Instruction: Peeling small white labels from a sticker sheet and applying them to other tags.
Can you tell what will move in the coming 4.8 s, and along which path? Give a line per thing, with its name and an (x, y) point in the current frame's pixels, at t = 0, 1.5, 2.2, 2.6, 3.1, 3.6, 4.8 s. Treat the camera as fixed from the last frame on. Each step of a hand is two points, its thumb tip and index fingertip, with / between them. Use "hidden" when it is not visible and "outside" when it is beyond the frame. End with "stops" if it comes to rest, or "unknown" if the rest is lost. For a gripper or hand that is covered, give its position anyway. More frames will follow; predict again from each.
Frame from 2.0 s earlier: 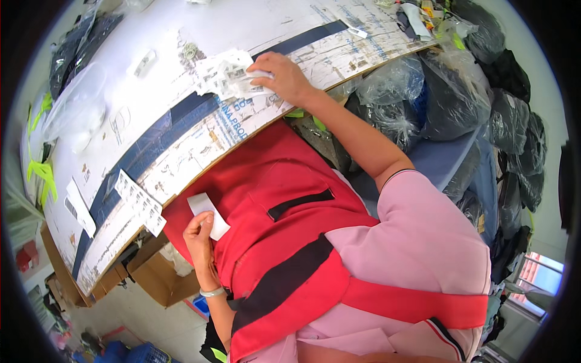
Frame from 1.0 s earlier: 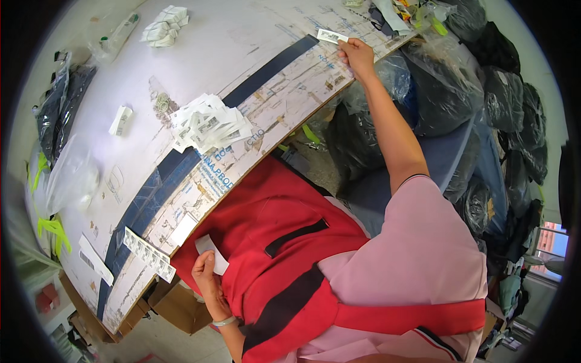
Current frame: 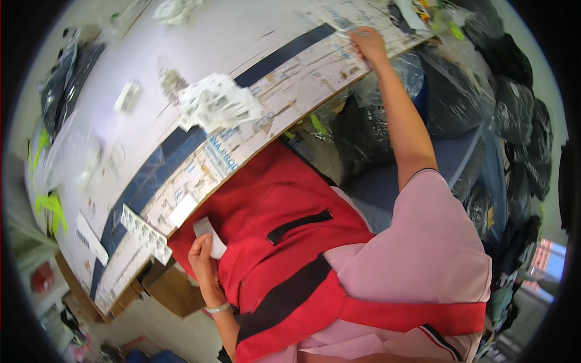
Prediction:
barcode sticker sheet: (151, 240) (153, 251) (197, 269) (195, 268) (198, 266) (201, 256) (205, 251)
small barcode label: hidden hidden (186, 251) (189, 250) (198, 248) (182, 205) (178, 197)
left hand: (208, 239)/(208, 234) (170, 255)/(179, 255) (196, 250)/(198, 249) (194, 249)/(196, 244) (201, 250)/(198, 244) (197, 244)/(197, 240) (188, 236)/(194, 234)
right hand: (348, 33)/(354, 31) (207, 236)/(204, 232) (192, 243)/(193, 240) (194, 242)/(197, 242) (203, 239)/(206, 239) (187, 202)/(189, 198) (179, 192)/(181, 185)

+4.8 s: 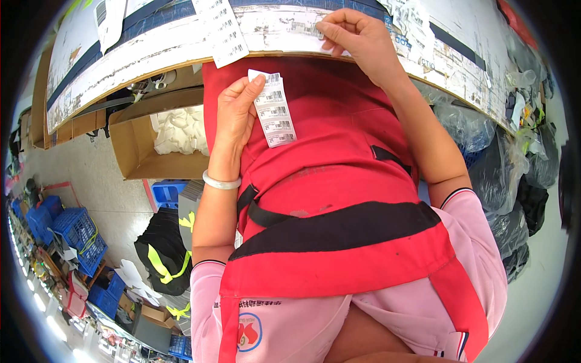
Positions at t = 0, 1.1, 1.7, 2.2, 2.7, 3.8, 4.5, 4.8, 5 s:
small barcode label: (307, 31) hidden (305, 36) (420, 30) hidden hidden hidden hidden hidden
white tag: (295, 43) (295, 43) (303, 38) (421, 30) hidden hidden hidden hidden hidden
left hand: (259, 79)/(266, 82) (257, 80)/(264, 82) (260, 79)/(265, 81) (255, 80)/(261, 81) (271, 79)/(276, 80) (251, 69)/(264, 76) stops

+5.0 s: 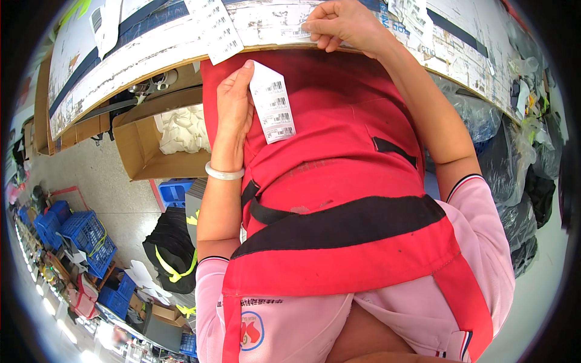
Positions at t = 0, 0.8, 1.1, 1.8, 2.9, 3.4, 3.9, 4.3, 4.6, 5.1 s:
small barcode label: (293, 33) (409, 14) hidden hidden hidden hidden hidden hidden hidden hidden
white tag: (291, 35) (402, 13) hidden hidden hidden hidden hidden hidden hidden hidden
small barcode label: hidden hidden hidden (270, 88) (295, 32) (295, 32) (294, 33) (300, 30) (409, 20) hidden
white tag: hidden hidden hidden (297, 34) (297, 34) (297, 34) (297, 34) (301, 32) (415, 20) hidden
left hand: (249, 64)/(261, 71) (244, 67)/(261, 68) (247, 64)/(265, 65) (282, 97)/(283, 84) (261, 68)/(281, 77) (263, 68)/(281, 77) (261, 71)/(279, 78) (264, 68)/(282, 75) (258, 78)/(274, 72) (275, 87)/(279, 77)
right hand: (309, 24)/(313, 31) (422, 20)/(422, 23) (413, 26)/(429, 19) (291, 81)/(290, 84) (305, 25)/(309, 29) (309, 23)/(311, 30) (308, 24)/(309, 31) (315, 24)/(317, 29) (420, 24)/(419, 25) (301, 99)/(304, 101)

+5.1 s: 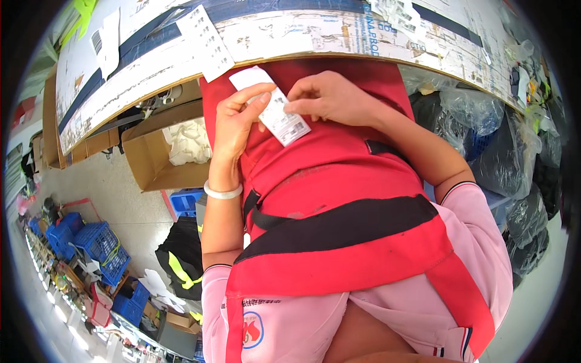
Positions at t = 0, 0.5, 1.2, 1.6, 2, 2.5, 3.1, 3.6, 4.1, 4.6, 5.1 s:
barcode sticker sheet: (271, 105) (275, 106) (273, 111) (273, 111) (273, 111) (270, 112) (270, 104) (271, 106) (267, 112) (259, 111) (257, 109)
small barcode label: hidden (271, 100) (281, 45) (280, 46) (278, 46) (387, 14) hidden hidden hidden hidden hidden
white tag: (289, 45) (289, 45) (289, 45) (289, 45) (279, 49) (385, 15) hidden hidden hidden hidden hidden
small barcode label: hidden hidden hidden hidden hidden hidden hidden (265, 106) (283, 47) (275, 98) (275, 27)
small barcode label: hidden hidden hidden hidden hidden hidden hidden hidden (280, 135) (270, 131) (269, 128)
left hand: (267, 99)/(271, 89) (272, 103)/(278, 99) (260, 86)/(278, 94) (261, 88)/(277, 94) (261, 88)/(277, 94) (266, 101)/(271, 90) (268, 94)/(272, 86) (277, 107)/(279, 108) (249, 88)/(274, 101) (239, 86)/(264, 95) (235, 86)/(260, 93)
right hand: (291, 109)/(295, 110) (286, 88)/(286, 86) (290, 35)/(295, 40) (292, 35)/(296, 41) (286, 39)/(292, 42) (402, 16)/(403, 19) (290, 115)/(293, 116) (286, 100)/(285, 96) (301, 40)/(300, 41) (288, 89)/(282, 84) (301, 54)/(278, 2)

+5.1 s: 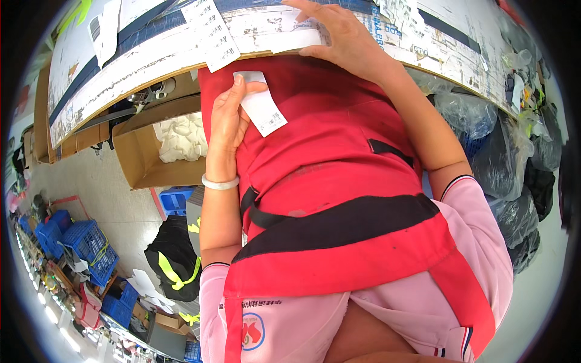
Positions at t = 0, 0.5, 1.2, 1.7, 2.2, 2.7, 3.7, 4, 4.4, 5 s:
barcode sticker sheet: (260, 103) (260, 104) (260, 104) (261, 103) (262, 103) (261, 103) (273, 94) (270, 89) (268, 84) (268, 92)
small barcode label: (287, 20) (291, 23) (302, 24) (291, 34) (289, 38) (288, 40) hidden hidden hidden hidden
white tag: (296, 40) (296, 40) (296, 40) (296, 40) (296, 40) (296, 40) (411, 26) hidden hidden hidden
small barcode label: (271, 123) (272, 123) (272, 122) (273, 121) (273, 120) (273, 121) (286, 105) (289, 103) (274, 97) (291, 36)
right hand: (311, 49)/outside (307, 52)/(295, 15) (289, 36)/(286, 6) (306, 25)/(308, 30) (301, 28)/(304, 34) (303, 30)/(306, 35) (414, 32)/(429, 31) (320, 87)/(322, 89) (292, 94)/(291, 97) (304, 31)/(306, 35)

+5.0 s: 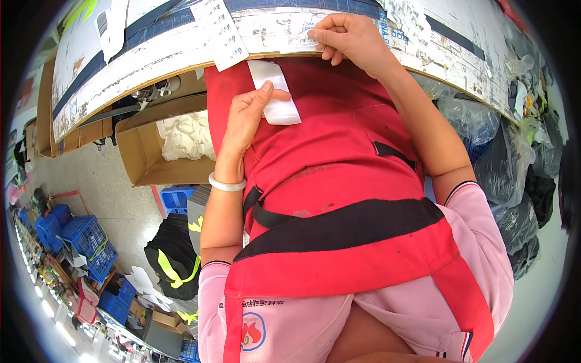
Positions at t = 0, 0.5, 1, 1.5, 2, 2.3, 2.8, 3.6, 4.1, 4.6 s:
barcode sticker sheet: (275, 93) (274, 93) (274, 94) (271, 96) (210, 109) (178, 132) hidden hidden hidden hidden
small barcode label: (300, 38) (295, 42) (294, 41) (379, 20) hidden hidden hidden hidden hidden hidden
white tag: (299, 44) (299, 44) (294, 44) (377, 19) hidden hidden hidden hidden hidden hidden
barcode sticker sheet: hidden hidden hidden hidden (222, 37) (222, 37) (225, 36) (255, 104) (269, 115) (273, 118)
left hand: (268, 83)/(287, 97) (271, 86)/(285, 98) (271, 87)/(285, 95) (265, 89)/(279, 95) (205, 116)/(210, 102) (192, 141)/(181, 138) (225, 60)/(227, 72) (248, 75)/(254, 72) (277, 80)/(280, 76) (282, 88)/(279, 78)
right hand: (312, 33)/(314, 37) (306, 33)/(311, 39) (303, 36)/(308, 42) (396, 20)/(390, 22) (419, 37)/(427, 32) (387, 16)/(387, 6) (329, 50)/(327, 43) (284, 130)/(290, 122) (299, 68)/(296, 72) (293, 89)/(284, 95)

